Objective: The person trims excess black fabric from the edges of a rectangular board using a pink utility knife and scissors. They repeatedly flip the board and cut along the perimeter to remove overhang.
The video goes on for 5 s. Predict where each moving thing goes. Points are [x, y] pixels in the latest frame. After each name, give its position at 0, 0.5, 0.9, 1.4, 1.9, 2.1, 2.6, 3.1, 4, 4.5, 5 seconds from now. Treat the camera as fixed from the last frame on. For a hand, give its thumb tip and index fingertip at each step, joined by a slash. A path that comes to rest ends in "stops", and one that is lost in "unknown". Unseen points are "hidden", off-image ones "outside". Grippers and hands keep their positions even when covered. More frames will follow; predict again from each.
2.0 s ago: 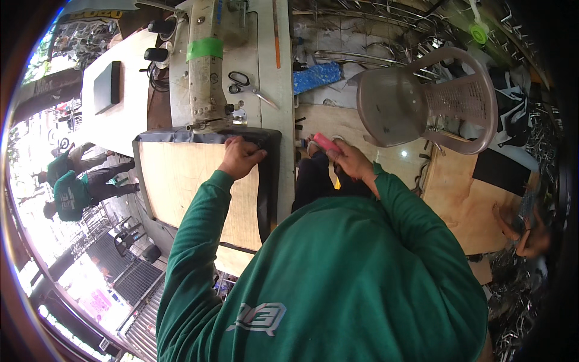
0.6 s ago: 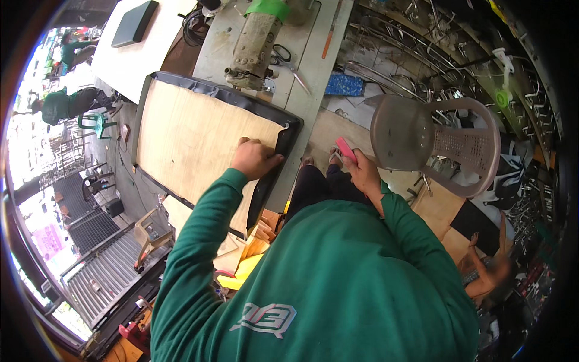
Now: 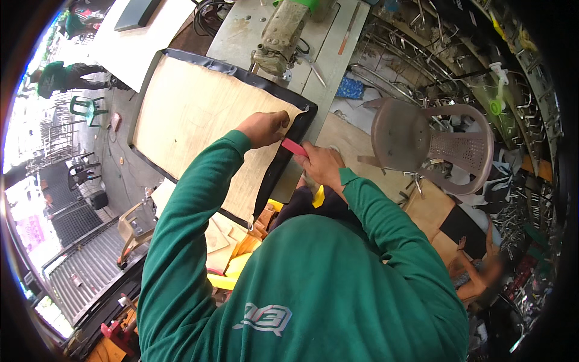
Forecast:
plywood board upholstered in black vinyl: [210, 122] [210, 122] [211, 128] [209, 128] [216, 129] [224, 131] [223, 137] [217, 138] [220, 138] [223, 137] [219, 149]
pink stapler: [295, 148] [308, 162] [317, 173] [292, 162] [337, 180] [357, 190] [340, 185] [278, 196] [308, 203] [292, 210] [270, 208]
left hand: [286, 132]/[285, 121] [326, 146]/[315, 144] [288, 159]/[277, 156] [285, 147]/[283, 139] [257, 152]/[242, 133] [264, 153]/[247, 134] [273, 196]/[261, 195] [265, 198]/[256, 196] [270, 206]/[255, 202] [259, 203]/[250, 199] [262, 194]/[257, 194]
right hand: [298, 158]/[307, 153] [320, 170]/[327, 160] [315, 181]/[321, 180] [290, 169]/[301, 161] [334, 187]/[339, 182] [354, 194]/[359, 192] [337, 192]/[341, 189] [277, 204]/[285, 196] [304, 209]/[310, 201] [290, 219]/[295, 209] [269, 216]/[279, 209]

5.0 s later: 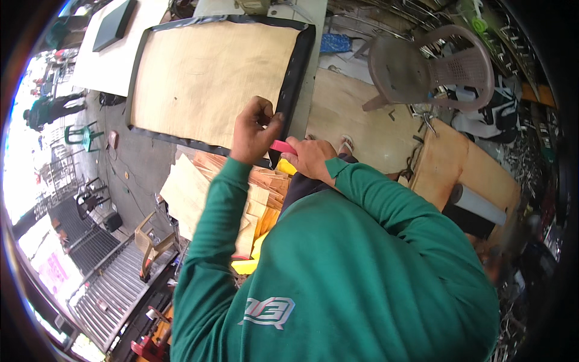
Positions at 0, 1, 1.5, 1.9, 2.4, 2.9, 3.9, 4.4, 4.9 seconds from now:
plywood board upholstered in black vinyl: [217, 83] [220, 81] [219, 86] [219, 86] [216, 78] [203, 92] [200, 64] [206, 85] [213, 92]
pink stapler: [284, 148] [321, 145] [277, 163] [300, 151] [303, 15] [301, 56] [378, 54] [364, 84] [379, 98]
left hand: [272, 123]/[266, 125] [267, 162]/[257, 163] [266, 149]/[260, 144] [333, 170]/[326, 166] [232, 147]/[252, 134] [201, 164]/[194, 164] [290, 34]/[285, 32] [305, 64]/[286, 68] [309, 61]/[294, 61]
right hand: [285, 156]/[294, 148] [320, 151]/[325, 147] [282, 172]/[288, 161] [305, 154]/[311, 144] [295, 28]/[306, 17] [295, 62]/[304, 65] [320, 80]/[345, 37] [299, 107]/[346, 58] [315, 97]/[349, 73]

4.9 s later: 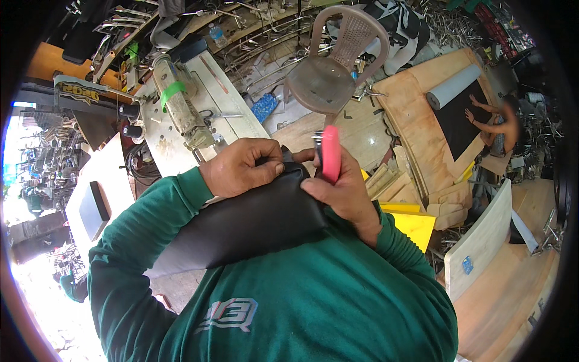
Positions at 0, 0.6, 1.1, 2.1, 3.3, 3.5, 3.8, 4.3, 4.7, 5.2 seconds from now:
plywood board upholstered in black vinyl: [242, 224] [247, 235] [245, 236] [215, 211] [249, 220] stops
pink stapler: [329, 155] [296, 150] [290, 136] [290, 161] [328, 147] [327, 184] [326, 187] [321, 190] [321, 193] [324, 173]
left hand: [281, 170]/[272, 175] [279, 181]/[271, 185] [305, 185]/[280, 176] [278, 201]/[270, 199] [312, 213]/[303, 215] [328, 202]/[319, 204] [333, 187]/[328, 191] [328, 182]/[325, 189] [330, 182]/[325, 186] [328, 191]/[322, 189]
right hand: [302, 188]/[304, 154] [283, 173]/[286, 160] [282, 161]/[280, 149] [275, 154]/[284, 178] [332, 158]/[325, 151] [331, 179]/[324, 180] [325, 181]/[320, 183] [328, 183]/[317, 186] [329, 183]/[319, 187] [329, 173]/[322, 172]

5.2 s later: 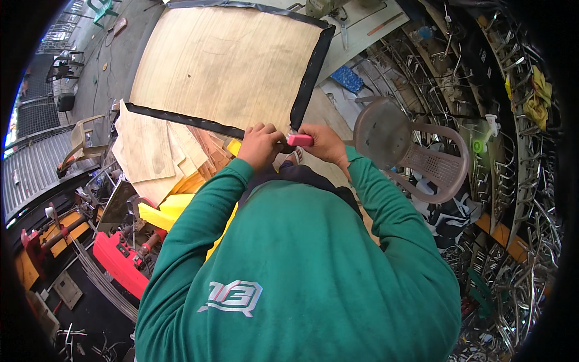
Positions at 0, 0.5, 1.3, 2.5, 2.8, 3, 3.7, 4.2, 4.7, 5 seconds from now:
plywood board upholstered in black vinyl: [228, 69] [235, 68] [241, 69] [239, 68] [239, 68] [237, 67] [231, 69] [236, 70] [242, 72] [243, 69]
pink stapler: [299, 140] [293, 145] [322, 150] [297, 138] [293, 129] [289, 122] [292, 159] [285, 152] [325, 163] [328, 163]
left hand: [280, 149]/[281, 141] [283, 150]/[283, 142] [278, 149]/[278, 142] [282, 146]/[287, 141] [280, 140]/[284, 130] [280, 154]/[279, 111] [284, 144]/[285, 111] [325, 166]/[315, 163] [292, 140]/[272, 147] [285, 139]/[272, 142]
right hand: [300, 146]/[300, 138] [300, 147]/[301, 140] [318, 159]/[321, 154] [279, 149]/[293, 141] [279, 145]/[294, 136] [280, 146]/[296, 129] [289, 166]/[297, 159] [293, 169]/[297, 163] [319, 167]/[324, 164] [322, 168]/[325, 166]

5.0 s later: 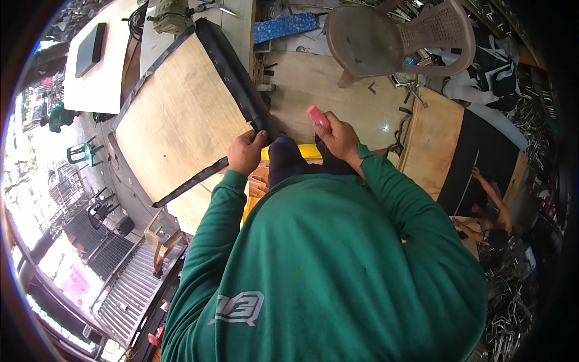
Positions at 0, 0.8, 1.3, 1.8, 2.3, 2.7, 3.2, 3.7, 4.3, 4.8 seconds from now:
plywood board upholstered in black vinyl: [186, 116] [184, 119] [184, 119] [184, 119] [169, 128] [164, 122] [161, 111] [159, 113] [158, 114] [156, 119]
pink stapler: [318, 118] [278, 138] [288, 128] [288, 100] [287, 68] [298, 77] [284, 44] [249, 46] [233, 55] [236, 46]
left hand: [264, 132]/[261, 142] [250, 124]/[240, 129] [328, 170]/[307, 166] [286, 120]/[271, 109] [247, 166]/[221, 135] [231, 62]/[220, 60] [224, 68]/[216, 67] [226, 72]/[206, 66] [226, 77]/[218, 73] [232, 62]/[225, 62]
right hand: [315, 128]/[321, 122] [283, 147]/[287, 135] [301, 150]/[302, 144] [290, 123]/[294, 115] [276, 74]/[285, 76] [290, 79]/[297, 82] [279, 49]/[286, 51] [248, 53]/[254, 49] [233, 62]/[231, 52] [234, 55]/[233, 46]

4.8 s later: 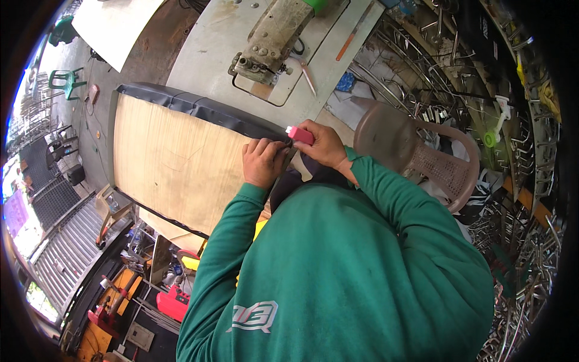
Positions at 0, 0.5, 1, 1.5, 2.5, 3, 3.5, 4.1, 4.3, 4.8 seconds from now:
plywood board upholstered in black vinyl: [185, 163] [187, 160] [183, 159] [182, 156] [187, 163] [187, 163] [187, 163] [174, 177] [146, 198] [215, 127]
pink stapler: [300, 136] [292, 139] [299, 147] [284, 136] [288, 146] [292, 146] [306, 108] [281, 98] [281, 98] hidden
left hand: [288, 151]/[282, 146] [287, 150]/[279, 147] [284, 150]/[278, 147] [282, 151]/[276, 148] [277, 133]/[273, 125] [338, 156]/[330, 154] [176, 200]/[172, 203] [156, 236]/[171, 219] [129, 263]/[131, 244] [185, 168]/[205, 161]
right hand: [294, 146]/[297, 134] [289, 147]/[290, 139] [290, 150]/[295, 141] [285, 148]/[283, 137] [293, 157]/[299, 145] [310, 157]/[316, 149] [304, 114]/[314, 99] [259, 138]/[271, 122] [233, 166]/[236, 156] [258, 86]/[253, 95]

